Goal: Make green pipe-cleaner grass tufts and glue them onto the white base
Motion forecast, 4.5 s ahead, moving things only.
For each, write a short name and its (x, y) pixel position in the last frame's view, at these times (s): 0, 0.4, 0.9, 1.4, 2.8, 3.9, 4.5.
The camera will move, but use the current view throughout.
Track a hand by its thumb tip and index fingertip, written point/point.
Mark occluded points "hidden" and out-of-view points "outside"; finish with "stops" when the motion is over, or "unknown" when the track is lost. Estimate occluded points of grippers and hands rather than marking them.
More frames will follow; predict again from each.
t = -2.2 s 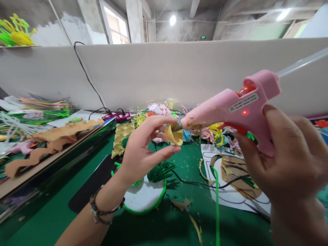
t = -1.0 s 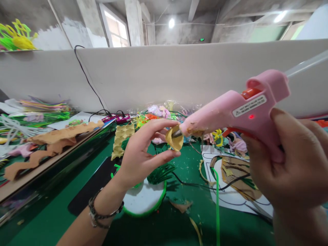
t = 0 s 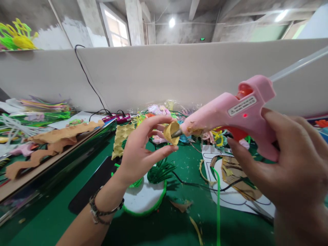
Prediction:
pink hot glue gun: (238, 112) (232, 109) (215, 115) (214, 114) (225, 112) (222, 112) (218, 115)
left hand: (175, 145)/(173, 120) (177, 147)/(174, 121) (172, 138)/(168, 119) (174, 140)/(169, 120) (174, 144)/(164, 112) stops
right hand: (228, 136)/(248, 110) (229, 133)/(251, 107) (214, 134)/(233, 115) (221, 132)/(230, 108) (225, 129)/(254, 98) (225, 128)/(240, 101) (211, 138)/(238, 104)

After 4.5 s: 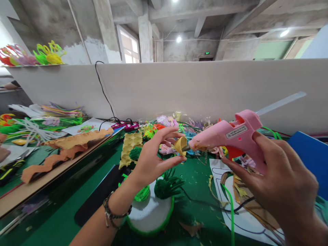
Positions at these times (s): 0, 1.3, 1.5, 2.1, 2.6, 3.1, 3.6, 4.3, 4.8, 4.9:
pink hot glue gun: (232, 135) (228, 135) (227, 133) (226, 131) (225, 133) (225, 129) (223, 132) (228, 128) (225, 131) (224, 131)
left hand: (185, 158)/(179, 129) (181, 153)/(178, 129) (182, 155)/(181, 129) (185, 158)/(180, 129) (182, 152)/(175, 126) (187, 157)/(179, 127) (183, 151)/(175, 127) (187, 156)/(179, 129) (182, 151)/(177, 126) (185, 155)/(180, 127)
right hand: (225, 156)/(253, 127) (220, 154)/(242, 133) (221, 154)/(242, 133) (233, 146)/(240, 132) (221, 153)/(238, 135) (227, 149)/(237, 128) (234, 150)/(233, 131) (233, 147)/(238, 126) (234, 151)/(235, 127) (226, 153)/(234, 128)

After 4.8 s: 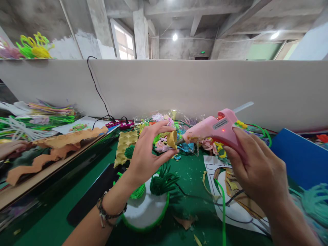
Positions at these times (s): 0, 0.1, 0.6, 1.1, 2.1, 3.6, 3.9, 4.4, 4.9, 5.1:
pink hot glue gun: (217, 128) (217, 127) (216, 126) (216, 128) (217, 126) (221, 128) (226, 126) (222, 126) (227, 127) (230, 125)
small yellow egg-carton cup: (172, 139) (174, 142) (174, 141) (172, 140) (173, 141) (173, 140) (176, 142) (174, 142) (177, 145) (179, 147)
left hand: (177, 148)/(171, 123) (179, 151)/(174, 124) (178, 149)/(174, 123) (178, 148)/(173, 126) (180, 149)/(175, 132) (178, 149)/(175, 130) (181, 152)/(178, 134) (179, 154)/(173, 135) (182, 155)/(180, 134) (183, 157)/(182, 137)
right hand: (225, 146)/(226, 124) (218, 148)/(226, 124) (221, 145)/(225, 126) (226, 146)/(225, 130) (224, 146)/(226, 126) (231, 148)/(230, 127) (225, 148)/(234, 123) (229, 149)/(231, 125) (223, 151)/(237, 127) (223, 148)/(239, 126)

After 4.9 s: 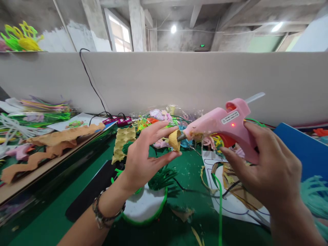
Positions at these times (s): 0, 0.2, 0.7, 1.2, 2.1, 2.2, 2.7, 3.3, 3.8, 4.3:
pink hot glue gun: (227, 122) (229, 119) (229, 121) (231, 122) (235, 124) (234, 123) (236, 119) (231, 122) (233, 119) (231, 120)
right hand: (222, 146)/(236, 121) (222, 143)/(239, 120) (233, 144)/(243, 124) (237, 144)/(244, 125) (240, 143)/(250, 122) (238, 142)/(246, 123) (227, 141)/(250, 121) (240, 143)/(246, 121) (230, 141)/(247, 121) (237, 140)/(248, 122)

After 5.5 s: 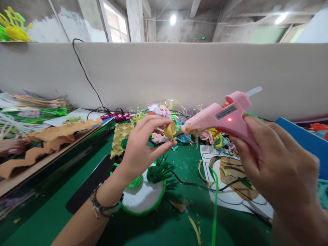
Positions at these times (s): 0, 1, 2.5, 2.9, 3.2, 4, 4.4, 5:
left hand: (174, 139)/(175, 124) (173, 138)/(175, 124) (179, 144)/(159, 102) (177, 144)/(160, 101) (178, 145)/(159, 101) (177, 144)/(153, 100) (178, 146)/(153, 100) (176, 144)/(150, 98)
right hand: (235, 136)/(238, 118) (233, 136)/(238, 119) (227, 136)/(238, 117) (230, 139)/(235, 118) (228, 136)/(240, 117) (227, 138)/(238, 117) (230, 136)/(240, 116) (223, 139)/(241, 113)

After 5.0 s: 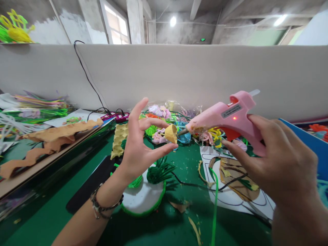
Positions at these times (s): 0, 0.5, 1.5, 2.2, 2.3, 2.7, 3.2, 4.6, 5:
small yellow egg-carton cup: (171, 134) (174, 137) (168, 133) (169, 136) (171, 138) (172, 142) (171, 139) (169, 135) (171, 139)
left hand: (177, 144)/(153, 99) (181, 148)/(157, 101) (174, 143)/(149, 96) (174, 146)/(152, 97) (175, 148)/(154, 98) (176, 152)/(157, 102) (175, 149)/(157, 102) (172, 144)/(154, 100) (175, 148)/(156, 103)
right hand: (224, 139)/(240, 114) (229, 135)/(239, 116) (226, 140)/(237, 119) (234, 136)/(241, 115) (236, 135)/(241, 115) (227, 138)/(243, 116) (234, 135)/(243, 116) (233, 137)/(241, 117) (225, 141)/(242, 113)

